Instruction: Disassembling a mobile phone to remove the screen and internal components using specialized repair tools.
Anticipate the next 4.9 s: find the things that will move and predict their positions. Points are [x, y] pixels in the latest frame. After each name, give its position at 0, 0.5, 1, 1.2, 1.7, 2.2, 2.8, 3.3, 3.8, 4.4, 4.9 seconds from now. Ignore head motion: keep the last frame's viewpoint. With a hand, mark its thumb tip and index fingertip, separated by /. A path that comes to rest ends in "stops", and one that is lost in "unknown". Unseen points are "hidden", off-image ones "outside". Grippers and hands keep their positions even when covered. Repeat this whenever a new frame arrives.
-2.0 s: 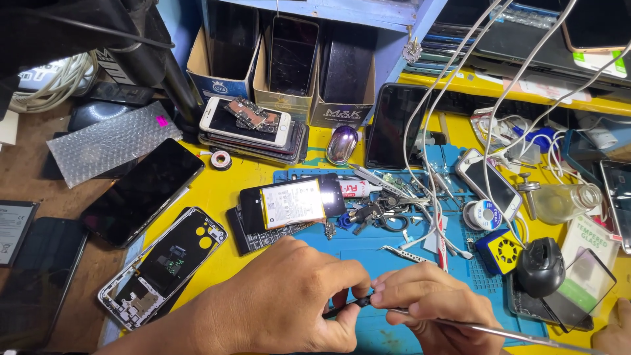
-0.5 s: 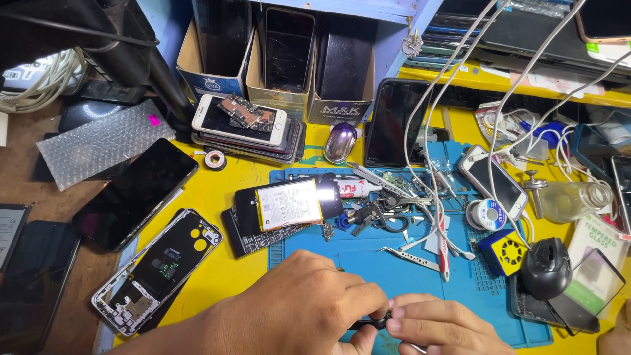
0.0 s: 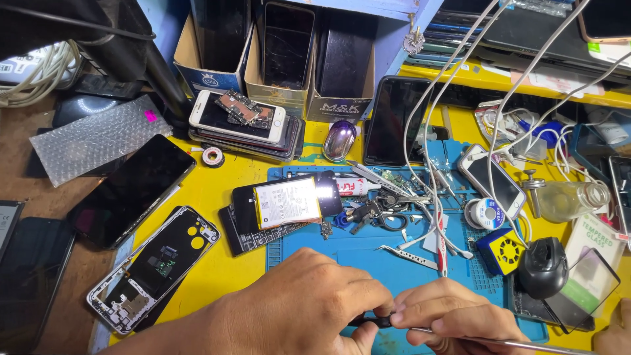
black phone with cracked screen: [375, 320] [392, 328] [404, 323] [411, 322] [413, 320] [415, 322] hidden hidden hidden hidden hidden
long metal pry tool: [503, 343] [525, 343] [521, 353] [488, 354] [458, 351] [450, 345] [445, 354] [445, 343] [443, 334] [437, 308] [435, 299]
left hand: [367, 324]/[384, 311] [379, 331]/[395, 320] [381, 320]/[397, 314] [384, 319]/[397, 314] [387, 323]/[403, 317] [383, 336]/[388, 319] [345, 324]/[352, 323] [341, 329]/[350, 314] [316, 310]/[340, 286] [325, 313]/[331, 307] [327, 313]/[333, 303]
right hand: [419, 342]/[432, 327] [438, 349]/[456, 331] [452, 347]/[471, 335] [454, 345]/[456, 329] [447, 352]/[442, 337] [436, 350]/[455, 341] [382, 328]/[394, 330] [378, 323]/[395, 321] [377, 322]/[397, 317] [381, 317]/[398, 308] [380, 315]/[394, 304]

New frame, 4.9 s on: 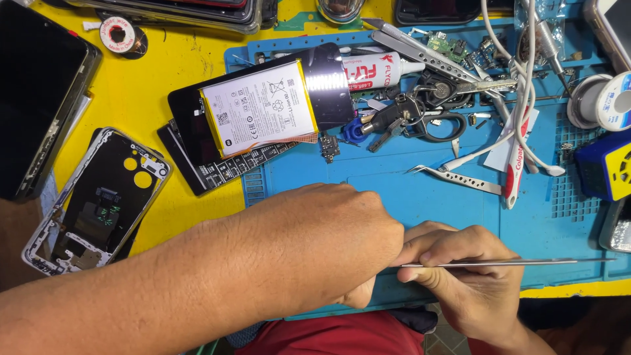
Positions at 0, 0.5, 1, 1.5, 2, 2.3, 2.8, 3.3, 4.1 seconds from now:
long metal pry tool: [503, 263] [498, 274] [478, 242] [480, 258] [446, 303] [405, 293] [393, 304] [477, 336] [504, 316]
left hand: [327, 276]/[335, 266] [336, 287]/[333, 278] [333, 287]/[330, 275] [335, 289]/[326, 271] [324, 274]/[325, 252] [333, 288]/[326, 268] [339, 300]/[332, 292] [328, 303]/[323, 292] [328, 303]/[332, 295]
right hand: [406, 276]/[429, 265] [405, 281]/[430, 270] [404, 269]/[426, 254] [405, 270]/[428, 258] [394, 292]/[405, 277] [391, 297]/[387, 275] [401, 306]/[388, 279] [386, 307]/[395, 298] [403, 301]/[413, 299]

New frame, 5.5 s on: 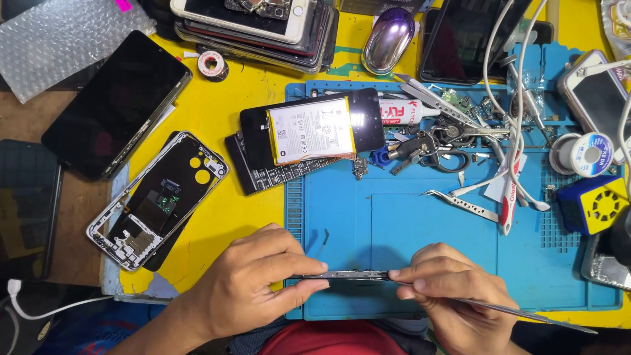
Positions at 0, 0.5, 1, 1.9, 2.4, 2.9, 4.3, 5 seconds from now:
black phone with cracked screen: [340, 276] [347, 270] [334, 256] [326, 256] [325, 256] [330, 259] [342, 261] [339, 262]
long metal pry tool: [498, 308] [490, 296] [446, 226] [408, 196] [409, 194] [416, 197] [453, 250] [450, 248]
small white plastic card: [502, 180] [502, 180] [502, 180] [502, 180] [562, 170] [471, 230] [429, 286] [441, 282]
left hand: [326, 282]/[324, 266] [331, 277]/[326, 264] [320, 259]/[318, 244] [318, 249]/[318, 236] [318, 250]/[316, 237] [323, 252]/[322, 238] [324, 272]/[323, 253] [325, 271]/[321, 253]
right hand: [407, 290]/[416, 292] [406, 285]/[409, 285] [397, 269]/[399, 241] [528, 161]/[513, 156] [576, 169]/[588, 173] [492, 232]/[498, 212] [443, 287]/[418, 282] [405, 271]/[415, 257]

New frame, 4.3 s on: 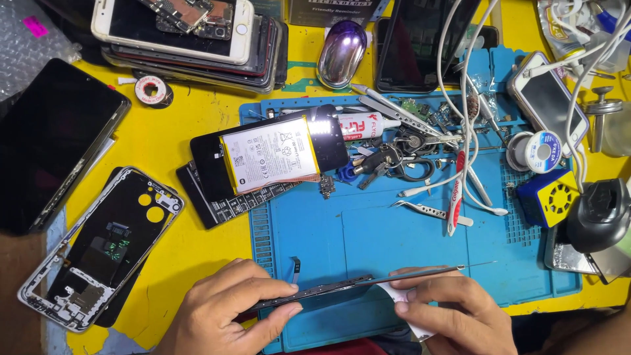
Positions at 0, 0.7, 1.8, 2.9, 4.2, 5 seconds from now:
black phone with cracked screen: [315, 294] [313, 295] [312, 297] [317, 308] [348, 321] [334, 328]
long metal pry tool: [426, 273] [425, 271] [416, 274] [410, 264] [488, 217] [488, 217]
small white plastic card: [406, 310] [417, 304] [390, 315] hidden [429, 336] [414, 351]
left hand: [298, 308]/[294, 288] [298, 307]/[292, 289] [303, 307]/[294, 293] [304, 315]/[317, 293] [346, 342]/[349, 325] [349, 346]/[350, 324]
right hand: [420, 308]/[395, 308] [381, 295]/[390, 280] [379, 309]/[370, 290] [443, 263]/[417, 262] [425, 304]/[407, 305] [402, 334]/[389, 317]

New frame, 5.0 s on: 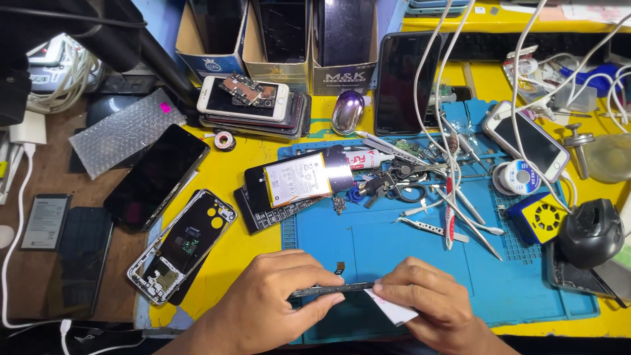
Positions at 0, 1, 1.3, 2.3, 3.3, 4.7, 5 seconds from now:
black phone with cracked screen: [333, 289] [332, 294] [329, 304] [334, 305] [349, 306] [379, 262] [401, 179]
small white plastic card: [391, 307] [384, 304] [369, 316] [356, 327] [359, 337] hidden [456, 193]
left hand: [342, 298]/[343, 282] [341, 299]/[344, 288] [344, 307]/[347, 296] [343, 314]/[350, 297] [360, 318]/[354, 308] [366, 286]/[375, 252] [306, 171]/[371, 161]
right hand: [387, 301]/[376, 287] [392, 294]/[371, 283] [384, 306]/[355, 295] [378, 311]/[345, 306] [373, 329]/[344, 313] [399, 270]/[391, 254] [428, 194]/[424, 181]

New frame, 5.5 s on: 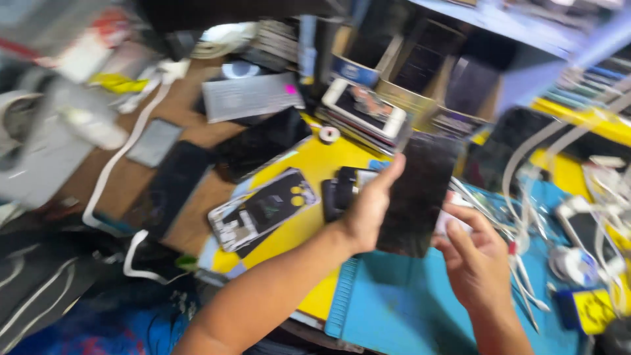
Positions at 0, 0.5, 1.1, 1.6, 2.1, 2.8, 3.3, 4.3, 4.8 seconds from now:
black phone with cracked screen: [418, 195] [396, 184] [386, 177] [384, 176] [384, 182] [373, 185] [377, 195] [382, 184] [386, 188]
small white plastic card: [454, 219] [430, 234] [419, 234] [415, 241] [424, 240] [424, 235] [434, 246] [418, 245] [414, 251]
left hand: [401, 155]/[444, 179] [373, 147]/[429, 166] [358, 142]/[416, 163] [358, 141]/[418, 162] [352, 155]/[420, 170] [334, 179]/[411, 175] [336, 193]/[414, 182] [353, 150]/[415, 169] [357, 150]/[407, 167]
right hand: [451, 222]/[448, 211] [430, 241]/[432, 239] [414, 244]/[418, 247] [413, 246]/[400, 256] [407, 249]/[405, 251] [415, 241]/[406, 257] [413, 259]/[412, 250] [409, 254]/[393, 264] [409, 257]/[394, 269]

